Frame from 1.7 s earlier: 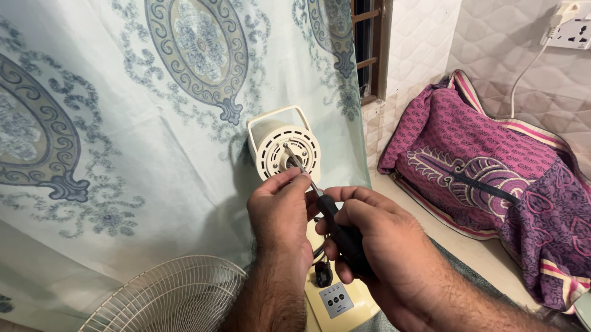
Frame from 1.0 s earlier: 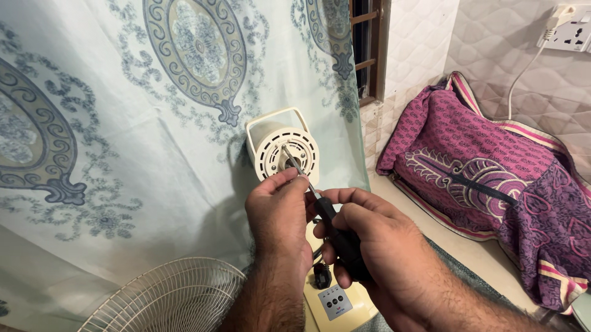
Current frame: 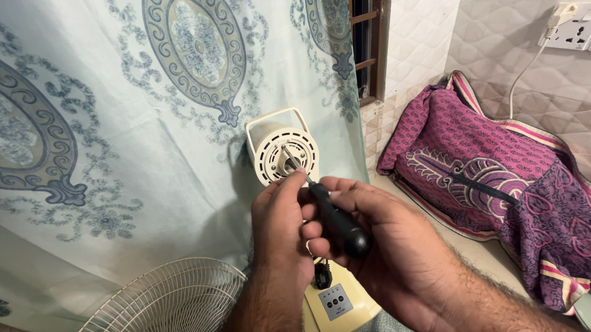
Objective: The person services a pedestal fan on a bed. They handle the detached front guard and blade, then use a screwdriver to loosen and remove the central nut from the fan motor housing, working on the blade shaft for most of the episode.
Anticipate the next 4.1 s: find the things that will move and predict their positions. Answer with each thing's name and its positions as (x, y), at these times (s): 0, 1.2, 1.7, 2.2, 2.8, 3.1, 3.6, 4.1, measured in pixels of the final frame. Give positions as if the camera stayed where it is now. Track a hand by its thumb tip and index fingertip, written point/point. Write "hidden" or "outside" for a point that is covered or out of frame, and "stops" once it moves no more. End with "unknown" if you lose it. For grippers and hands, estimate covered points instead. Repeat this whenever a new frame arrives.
black-handled screwdriver: (327, 207) (322, 146) (310, 142) (305, 124) (258, 168) (231, 169) (235, 159) (227, 169)
left hand: (300, 167)/(307, 180) (297, 125)/(313, 141) (288, 121)/(307, 128) (281, 109)/(303, 134) (236, 156)/(273, 155) (205, 148)/(259, 162) (217, 145)/(266, 162) (202, 166)/(241, 152)
right hand: (339, 199)/(315, 195) (348, 142)/(315, 157) (337, 127)/(304, 152) (342, 101)/(291, 138) (300, 178)/(240, 191) (269, 163)/(219, 194) (271, 127)/(197, 193) (272, 178)/(212, 194)

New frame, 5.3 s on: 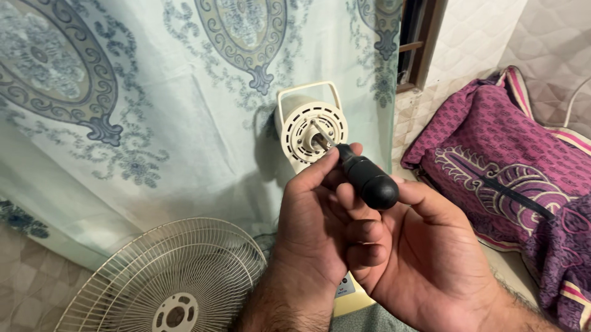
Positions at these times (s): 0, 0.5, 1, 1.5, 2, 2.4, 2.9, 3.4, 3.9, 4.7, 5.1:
black-handled screwdriver: (355, 166) (339, 167) (343, 159) (343, 157) (336, 167) (337, 167) (339, 162) (332, 165) (332, 163) (331, 160) (325, 161)
thin metal pin: hidden (319, 181) (318, 178) (317, 176) (317, 173) (316, 173) (316, 172) hidden hidden hidden (306, 168)
left hand: (327, 152)/(355, 152) (315, 154)/(340, 154) (324, 144)/(346, 152) (317, 152)/(338, 145) (309, 147)/(336, 179) (314, 153)/(338, 164) (311, 153)/(338, 150) (310, 150)/(334, 149) (305, 150)/(334, 146) (306, 149)/(330, 142) (299, 136)/(327, 143)
right hand: (397, 181)/(346, 195) (370, 168)/(335, 176) (374, 150)/(337, 158) (372, 159)/(339, 172) (366, 161)/(339, 192) (370, 158)/(332, 186) (374, 166)/(338, 185) (369, 158)/(328, 182) (372, 176)/(337, 188) (364, 173)/(325, 186) (360, 162)/(329, 192)

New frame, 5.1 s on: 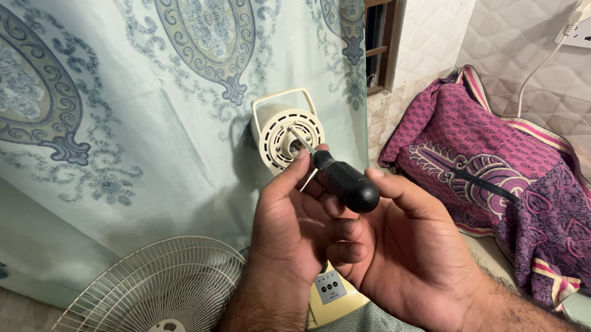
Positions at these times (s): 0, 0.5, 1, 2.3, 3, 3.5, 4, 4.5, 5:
black-handled screwdriver: (332, 171) (334, 166) (329, 172) (315, 173) (308, 176) (311, 182) stops
thin metal pin: (308, 180) hidden hidden hidden hidden (299, 195) (299, 194) (298, 194) hidden
left hand: (299, 144)/(329, 150) (306, 153)/(328, 154) (300, 163)/(326, 151) (289, 161)/(328, 165) (286, 162)/(317, 164) (283, 155)/(321, 177) (288, 161)/(319, 179) (280, 167)/(317, 168) (288, 164)/(315, 184)
right hand: (376, 171)/(343, 207) (380, 154)/(340, 185) (373, 178)/(335, 193) (360, 180)/(336, 191) (348, 178)/(307, 183) (344, 177)/(310, 187) (350, 170)/(300, 194) (345, 189)/(311, 195) (352, 173)/(307, 201)

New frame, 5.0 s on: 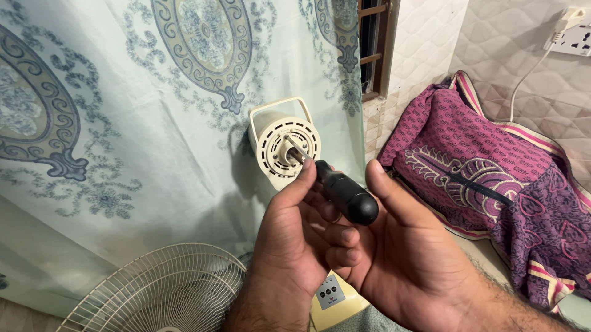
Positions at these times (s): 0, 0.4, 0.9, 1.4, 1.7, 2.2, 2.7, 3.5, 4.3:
black-handled screwdriver: (332, 181) (333, 181) (334, 189) (332, 196) (333, 206) (335, 206) (334, 212) (331, 213) (324, 217)
left hand: (303, 162)/(331, 182) (307, 170)/(339, 162) (306, 162)/(336, 191) (302, 179)/(336, 175) (305, 170)/(343, 204) (306, 183)/(335, 189) (305, 177)/(330, 207) (299, 188)/(335, 196) (298, 200)/(328, 198)
right hand: (374, 168)/(329, 198) (373, 182)/(333, 192) (374, 173)/(335, 206) (369, 194)/(330, 203) (366, 199)/(340, 214) (372, 202)/(329, 203) (361, 204)/(341, 225) (365, 212)/(330, 214) (353, 219)/(314, 214)

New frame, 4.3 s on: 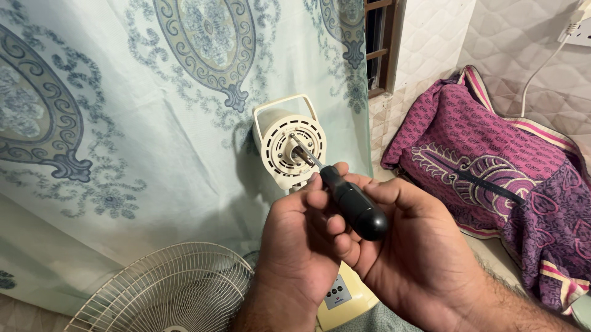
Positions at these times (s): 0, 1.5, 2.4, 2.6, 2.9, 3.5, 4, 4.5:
black-handled screwdriver: (340, 188) (321, 195) (327, 200) (326, 202) (324, 205) (324, 213) (318, 224) (322, 260)
small metal screw: (291, 135) (291, 135) (291, 135) (291, 135) (284, 143) (281, 148) (281, 149) (267, 158)
left hand: (313, 174)/(342, 172) (295, 177)/(319, 186) (298, 183)/(324, 186) (278, 171)/(289, 176) (277, 145)/(287, 157) (272, 152)/(283, 160) (270, 155)/(279, 159) (260, 162)/(266, 162)
right hand: (371, 185)/(332, 183) (350, 187)/(318, 190) (361, 203)/(324, 193) (357, 203)/(315, 189) (350, 201)/(317, 192) (350, 213)/(319, 198) (341, 227)/(314, 208) (328, 251)/(319, 246)

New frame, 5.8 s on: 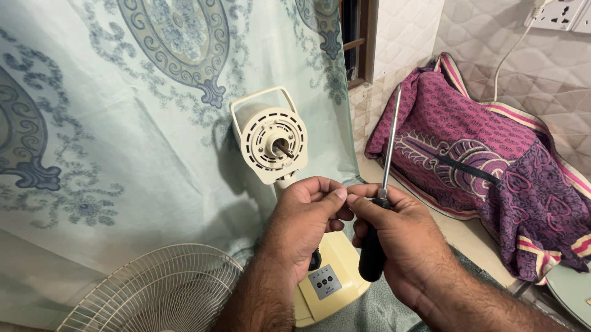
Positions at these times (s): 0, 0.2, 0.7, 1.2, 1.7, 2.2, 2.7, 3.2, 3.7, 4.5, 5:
black-handled screwdriver: (379, 212) (386, 221) (415, 256) (404, 260) (403, 250) (407, 258) (382, 243) (341, 199) (322, 187) (323, 196) (323, 190)
small metal screw: (368, 216) (376, 226) (390, 245) (390, 250) (389, 253) (389, 256) hidden hidden hidden hidden hidden
thin metal pin: hidden hidden hidden hidden hidden hidden (292, 241) hidden hidden (302, 179) (302, 176)
left hand: (344, 191)/(347, 197) (350, 204)/(353, 208) (333, 248)/(334, 252) (322, 252)/(317, 255) (328, 253)/(302, 247) (323, 257)/(312, 254) (322, 254)/(300, 251) (303, 201)/(279, 201) (299, 172)/(306, 175) (301, 158)/(297, 152) (301, 154)/(298, 149)
right hand: (354, 198)/(348, 195) (362, 209)/(362, 210) (392, 251)/(395, 249) (389, 266)/(392, 265) (391, 260)/(393, 258) (393, 264)/(396, 260) (372, 242)/(371, 240) (331, 202)/(327, 197) (314, 183)/(307, 180) (314, 189)/(308, 171) (315, 184)/(308, 165)

